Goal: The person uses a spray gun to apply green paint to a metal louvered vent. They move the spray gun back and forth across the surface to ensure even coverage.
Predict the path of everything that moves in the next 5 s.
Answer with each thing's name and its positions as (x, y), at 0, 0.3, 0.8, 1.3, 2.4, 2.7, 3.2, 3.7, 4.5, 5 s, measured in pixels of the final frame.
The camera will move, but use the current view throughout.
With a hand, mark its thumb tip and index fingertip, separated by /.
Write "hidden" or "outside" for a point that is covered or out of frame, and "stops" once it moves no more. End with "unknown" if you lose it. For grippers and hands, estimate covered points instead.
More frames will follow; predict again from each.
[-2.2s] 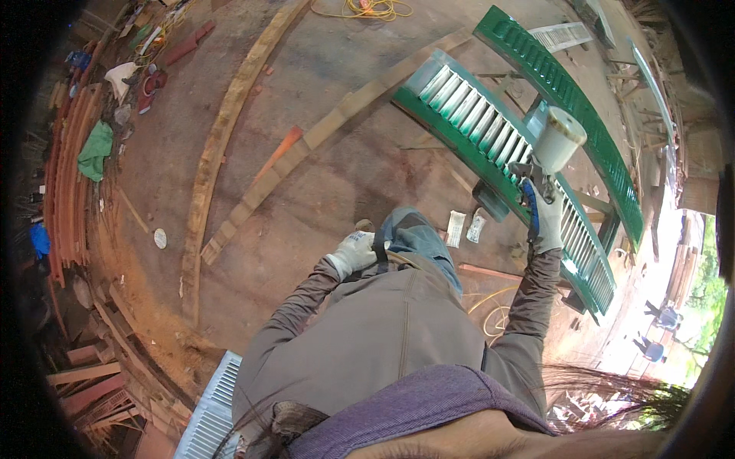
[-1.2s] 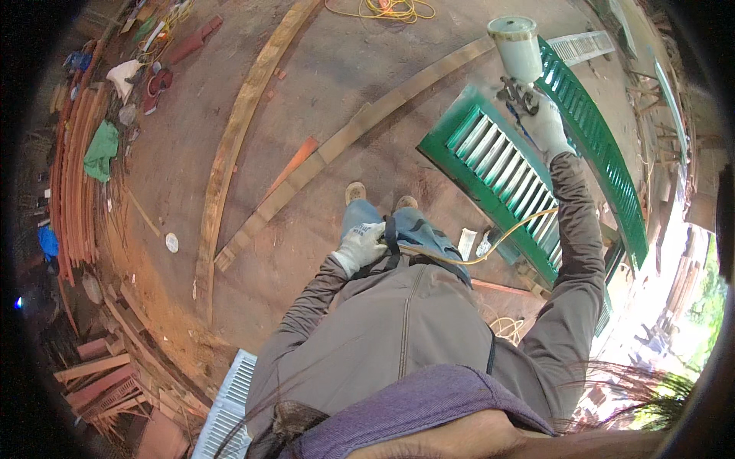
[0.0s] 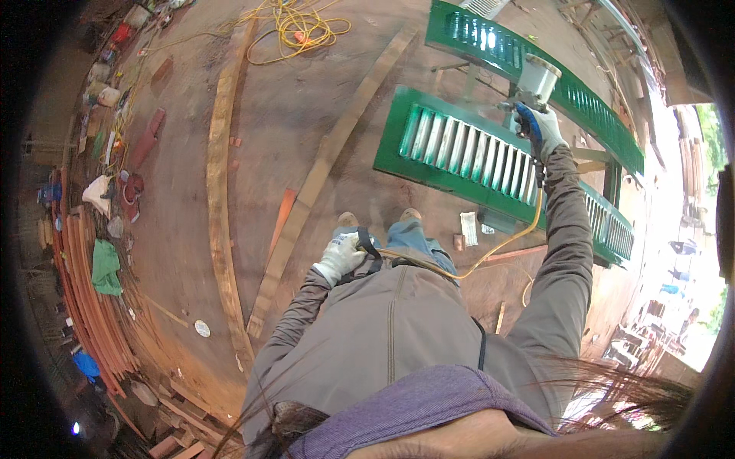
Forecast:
paint spray gun with white cup: (532, 96) (583, 141) (604, 162) (516, 82) (617, 177) (628, 191) (615, 178) (637, 210) (595, 197) (598, 165)
yellow air hose: (482, 259) (503, 276) (504, 283) (477, 261) (533, 291) (534, 295) (533, 291) (570, 300) (580, 291) (576, 284)
left hand: (366, 249)/(369, 240) (380, 243)/(384, 229) (383, 244)/(385, 228) (364, 247)/(369, 234) (452, 254)/(452, 244) (461, 256)/(461, 244) (468, 256)/(467, 247) (525, 270)/(522, 262) (532, 282)/(528, 274) (517, 290)/(513, 279)
right hand: (518, 104)/(518, 105) (570, 144)/(571, 144) (585, 164)/(590, 163) (500, 97)/(501, 96) (606, 183)/(608, 184) (613, 196)/(620, 193) (608, 187)/(606, 185) (628, 215)/(630, 213) (600, 222)/(594, 206) (600, 194)/(601, 179)

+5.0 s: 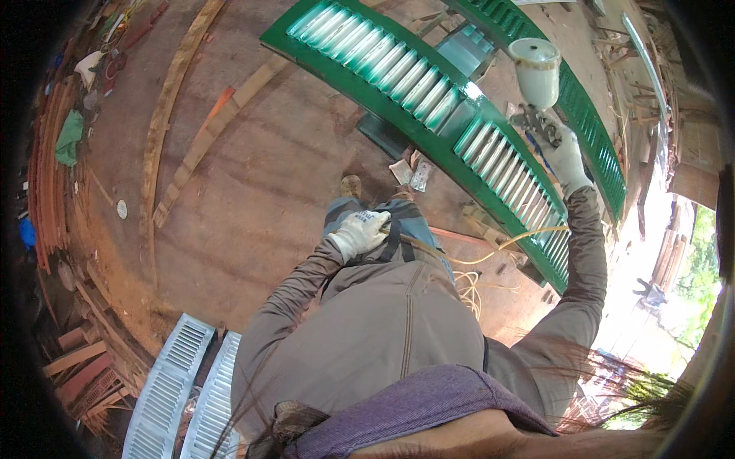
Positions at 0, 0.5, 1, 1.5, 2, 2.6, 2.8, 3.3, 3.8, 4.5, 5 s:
paint spray gun with white cup: (537, 98) (536, 96) (536, 156) (570, 157) (551, 146) (481, 103) (502, 83) (490, 95) (507, 53) (479, 52) (462, 69)
yellow air hose: (477, 260) (469, 260) (478, 285) (460, 279) (475, 275) (447, 251) (421, 249) (413, 241) (422, 203) (396, 203) (392, 213)
left hand: (385, 231)/(386, 217) (377, 230)/(376, 217) (382, 236)/(382, 224) (385, 237)/(384, 228) (388, 239)/(385, 229) (324, 219)/(325, 209) (295, 208)/(301, 192) (291, 188)/(298, 175) (308, 171)/(313, 161) (279, 156)/(286, 147) (279, 142)/(284, 133)
right hand: (534, 136)/(541, 121) (528, 132)/(535, 117) (533, 194)/(534, 170) (549, 188)/(559, 171) (538, 186)/(537, 163) (485, 144)/(484, 120) (499, 122)/(508, 107) (488, 133)/(496, 116) (496, 91)/(506, 76) (475, 89)/(487, 74) (466, 102)/(471, 87)

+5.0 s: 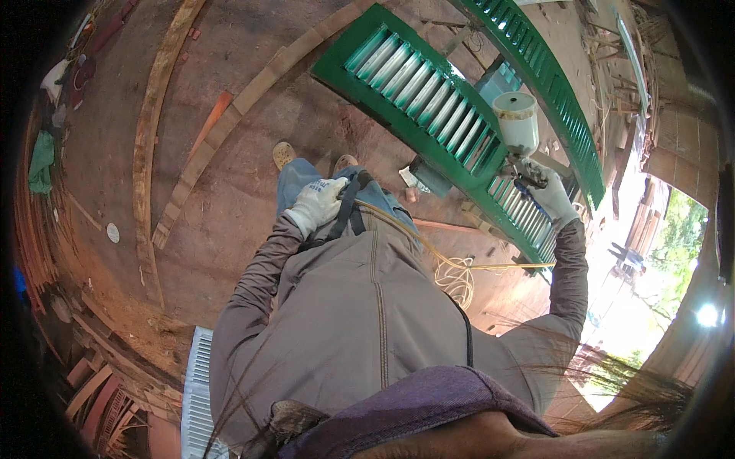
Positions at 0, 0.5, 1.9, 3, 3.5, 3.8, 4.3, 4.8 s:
paint spray gun with white cup: (519, 143) (535, 109) (504, 115) (513, 76) (486, 91) (509, 71) (478, 81) (481, 71)
yellow air hose: (462, 266) (455, 232) (452, 254) (440, 226) (440, 254) (433, 225) (437, 246) (434, 235)
left hand: (346, 196)/(345, 181) (337, 191)/(338, 176) (330, 196)/(329, 178) (332, 197)/(330, 182) (329, 195)/(327, 182) (322, 191)/(320, 178) (321, 189)/(319, 176) (316, 188)/(315, 173)
right hand: (521, 180)/(522, 159) (526, 147)/(535, 133) (508, 155)/(505, 134) (501, 115)/(509, 98) (490, 132)/(491, 112) (498, 108)/(505, 92) (482, 122)/(481, 104) (485, 114)/(488, 98)

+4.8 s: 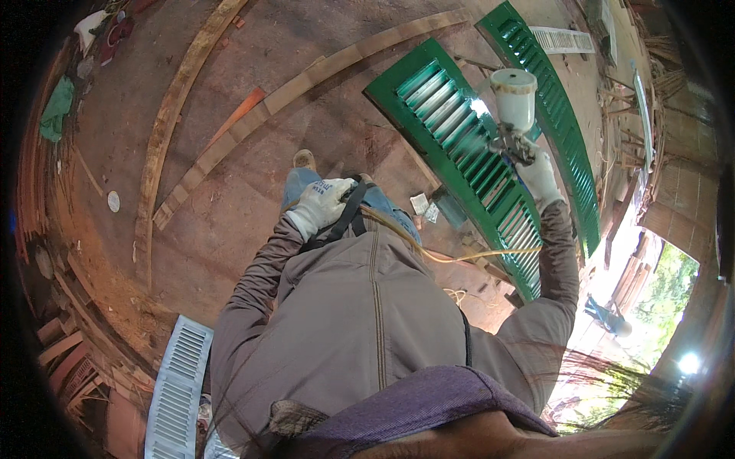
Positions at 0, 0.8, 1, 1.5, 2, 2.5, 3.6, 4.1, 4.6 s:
paint spray gun with white cup: (514, 120) (508, 108) (503, 118) (511, 83) (501, 80) (482, 88) (487, 53) (468, 89) (509, 260)
yellow air hose: (454, 259) (451, 254) (457, 266) (445, 237) (441, 244) (436, 251) (417, 223) (406, 255) (373, 274)
left hand: (352, 199)/(352, 185) (350, 197)/(350, 183) (348, 196)/(350, 183) (343, 194)/(342, 181) (341, 191)/(341, 179) (331, 186)/(333, 171) (324, 187)/(329, 171) (325, 187)/(333, 172) (332, 189)/(337, 180)
right hand: (512, 159)/(516, 145) (508, 143)/(514, 124) (504, 151)/(506, 135) (505, 118)/(512, 104) (495, 116)/(507, 101) (483, 126)/(484, 107) (472, 84)/(486, 72) (457, 126)/(457, 106) (483, 259)/(486, 257)

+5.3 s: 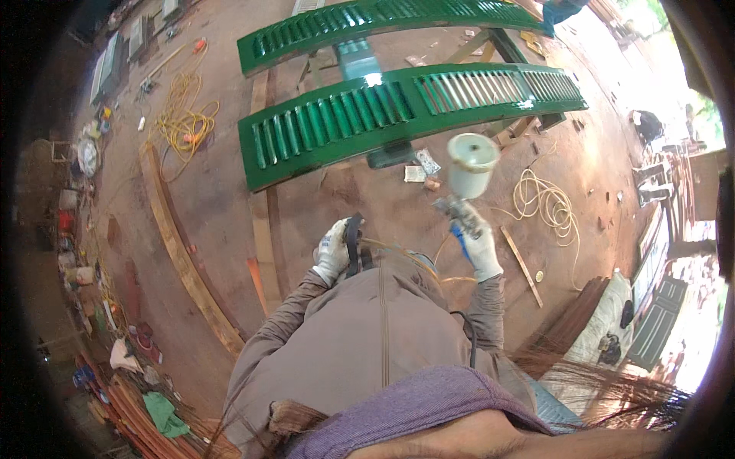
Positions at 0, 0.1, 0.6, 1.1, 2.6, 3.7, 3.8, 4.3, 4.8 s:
paint spray gun with white cup: (467, 188) (450, 193) (482, 206) (519, 191) (593, 174) (609, 75) (602, 74) (584, 55) (593, 75)
yellow air hose: (427, 264) (428, 258) (478, 261) (511, 268) (611, 190) (627, 138) (626, 135) (618, 122) (626, 131)
left hand: (358, 238)/(358, 221) (375, 234)/(378, 215) (461, 226)/(463, 225) (478, 207)/(481, 207) (578, 180)/(579, 190) (599, 145)/(595, 145) (602, 146)/(597, 146) (602, 138)/(599, 138) (599, 140)/(596, 139)
right hand: (454, 222)/(454, 202) (444, 230)/(442, 208) (486, 239)/(481, 219) (515, 220)/(506, 204) (596, 201)/(590, 183) (615, 91)/(609, 83) (611, 89)/(604, 83) (592, 70)/(588, 67) (604, 85)/(596, 81)

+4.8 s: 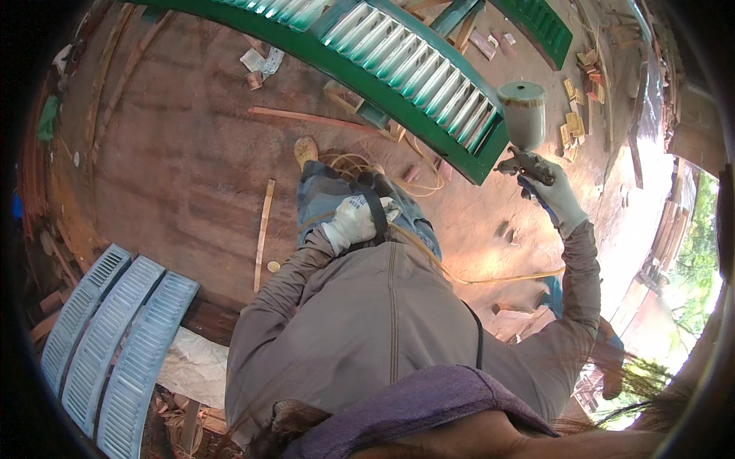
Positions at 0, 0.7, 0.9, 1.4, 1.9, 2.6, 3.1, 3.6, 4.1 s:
paint spray gun with white cup: (524, 138) (526, 114) (515, 109) (531, 94) (527, 80) (509, 68) (486, 82) (506, 49) (486, 46)
yellow air hose: (469, 281) (462, 265) (460, 268) (459, 255) (457, 249) (453, 243) (454, 257) (442, 229) (434, 230)
left hand: (390, 215)/(392, 209) (373, 207)/(374, 203) (369, 207)/(370, 201) (365, 200)/(365, 194) (361, 201)/(362, 194) (356, 201)/(358, 193) (351, 194)/(350, 186) (343, 189)/(343, 183) (335, 186)/(336, 180)
right hand: (523, 173)/(520, 155) (524, 147)/(526, 138) (515, 145)/(513, 133) (524, 131)/(527, 119) (517, 114)/(522, 101) (512, 105)/(513, 88) (492, 121)/(484, 106) (502, 83)/(504, 73) (490, 81)/(489, 64)

